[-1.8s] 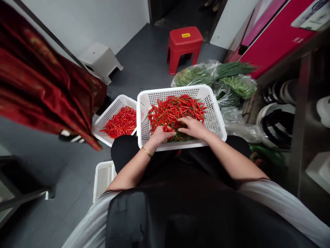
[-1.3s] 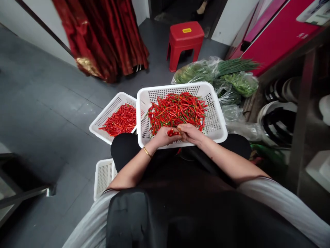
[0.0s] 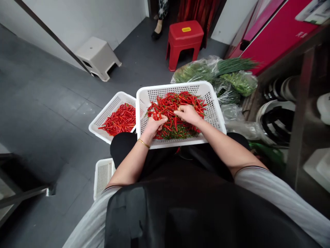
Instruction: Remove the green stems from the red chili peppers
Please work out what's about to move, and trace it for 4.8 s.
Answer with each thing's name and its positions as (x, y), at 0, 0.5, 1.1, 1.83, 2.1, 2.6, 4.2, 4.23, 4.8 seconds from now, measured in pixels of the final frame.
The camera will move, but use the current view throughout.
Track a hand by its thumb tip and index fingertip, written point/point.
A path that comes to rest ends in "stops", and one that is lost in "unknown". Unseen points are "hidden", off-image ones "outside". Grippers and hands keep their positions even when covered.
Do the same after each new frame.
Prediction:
handful of red chili peppers: (157, 117) (168, 126) (166, 122) (163, 122) (166, 123) hidden (163, 131) (163, 131) (147, 131)
left hand: (170, 120)/(166, 121) (175, 123)/(170, 125) (176, 122)/(171, 122) (174, 122)/(167, 119) (179, 122)/(171, 125) unknown
right hand: (172, 113)/(178, 117) (176, 115)/(178, 115) (175, 115)/(179, 117) (181, 121)/(184, 127) (174, 131)/(180, 134) (178, 134)/(180, 132) (169, 129)/(175, 134) (169, 131)/(175, 136) (168, 124)/(173, 124)

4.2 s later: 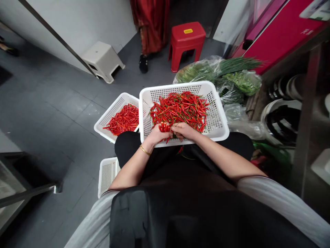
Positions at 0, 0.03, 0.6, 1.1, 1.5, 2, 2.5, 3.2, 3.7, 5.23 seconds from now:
handful of red chili peppers: (165, 130) (165, 130) (149, 129) (158, 128) (163, 126) (166, 131) (162, 126) (159, 124) (166, 128) hidden
right hand: (170, 127)/(177, 133) (171, 130)/(177, 135) (170, 123)/(174, 123) (177, 124)/(182, 125) (182, 118)/(184, 121) (172, 126)/(177, 134) (177, 120)/(179, 121) (174, 119)/(174, 120) (174, 126)/(176, 127) (171, 116)/(177, 115)

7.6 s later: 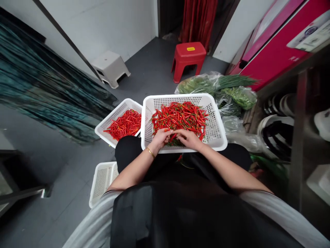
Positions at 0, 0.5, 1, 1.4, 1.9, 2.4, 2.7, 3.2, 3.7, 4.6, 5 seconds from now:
handful of red chili peppers: (170, 134) (159, 128) (169, 138) (156, 132) (149, 124) (167, 131) (168, 131) (156, 124) (164, 130) (158, 126) (154, 123)
left hand: (176, 130)/(172, 133) (163, 122)/(162, 128) (174, 143)/(170, 143) (163, 136)/(161, 138) (159, 123)/(156, 126) (178, 135)/(169, 137) (178, 136)/(171, 138) (162, 125)/(159, 127) (171, 134)/(169, 134) (168, 132)/(161, 130) (161, 126)/(157, 126)
right hand: (177, 136)/(173, 134) (177, 136)/(174, 136) (173, 139)/(175, 141) (173, 143)/(174, 145) (167, 126)/(168, 128) (173, 126)/(174, 128) (173, 126)/(176, 132) (168, 136)/(170, 134) (170, 129)/(171, 135) (161, 123)/(163, 125) (159, 136)/(161, 137)

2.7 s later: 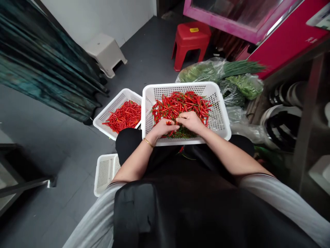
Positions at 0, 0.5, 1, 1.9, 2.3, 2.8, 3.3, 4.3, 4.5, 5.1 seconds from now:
handful of red chili peppers: (170, 123) (157, 115) (165, 122) (159, 117) (155, 115) (162, 122) (154, 115) (156, 117) (164, 122) (156, 118)
left hand: (180, 128)/(173, 130) (163, 116)/(160, 118) (173, 126)/(171, 126) (169, 124)/(162, 122) (162, 118)/(157, 118) (172, 129)/(168, 127) (161, 117)/(162, 116) (165, 118)/(161, 118) (169, 126)/(168, 125) (163, 117)/(162, 118)
right hand: (175, 118)/(178, 124) (169, 128)/(171, 126) (172, 121)/(173, 127) (162, 115)/(164, 117) (160, 129)/(162, 129) (170, 121)/(170, 125) (159, 134)/(159, 134) (176, 130)/(174, 130) (176, 130)/(177, 130) (166, 137)/(168, 135)

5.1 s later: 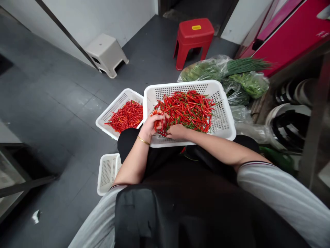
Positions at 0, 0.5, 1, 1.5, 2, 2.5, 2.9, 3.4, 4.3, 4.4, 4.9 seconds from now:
handful of red chili peppers: (158, 118) (169, 122) (149, 119) (162, 122) (153, 120) (163, 122) (159, 124) (164, 118) (161, 125) (166, 125) (165, 122)
left hand: (165, 118)/(164, 119) (177, 128)/(173, 126) (149, 107)/(151, 115) (170, 115)/(166, 119) (158, 112)/(157, 115) (171, 120)/(168, 119) (165, 120)/(163, 121) (167, 122)/(165, 119) (169, 123)/(167, 123) (172, 122)/(169, 121) (172, 123)/(170, 119)
right hand: (167, 137)/(170, 136) (177, 124)/(180, 126) (163, 124)/(169, 122) (171, 120)/(175, 122) (166, 130)/(173, 127) (166, 113)/(167, 115) (175, 119)/(175, 115) (172, 117)/(173, 119) (176, 124)/(181, 127) (172, 125)/(177, 128) (170, 113)/(175, 115)

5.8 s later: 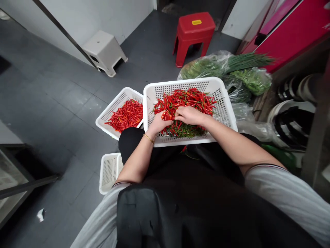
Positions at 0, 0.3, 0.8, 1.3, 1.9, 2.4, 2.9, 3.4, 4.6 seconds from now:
handful of red chili peppers: (167, 117) (156, 115) (163, 118) (160, 120) (166, 120) (168, 122) (170, 124) (173, 120) (177, 125)
left hand: (175, 124)/(170, 120) (165, 114)/(162, 110) (171, 121)/(169, 117) (166, 120)/(163, 116) (173, 120)/(171, 117) (175, 119)/(174, 116) (179, 122)/(175, 118) (177, 126)/(173, 121) (183, 132)/(179, 126)
right hand: (174, 119)/(176, 120) (175, 124)/(176, 126) (176, 120)/(175, 120) (170, 123)/(170, 120) (169, 114)/(175, 116) (172, 109)/(175, 109) (173, 126)/(175, 120) (176, 120)/(181, 124) (184, 121)/(188, 127)

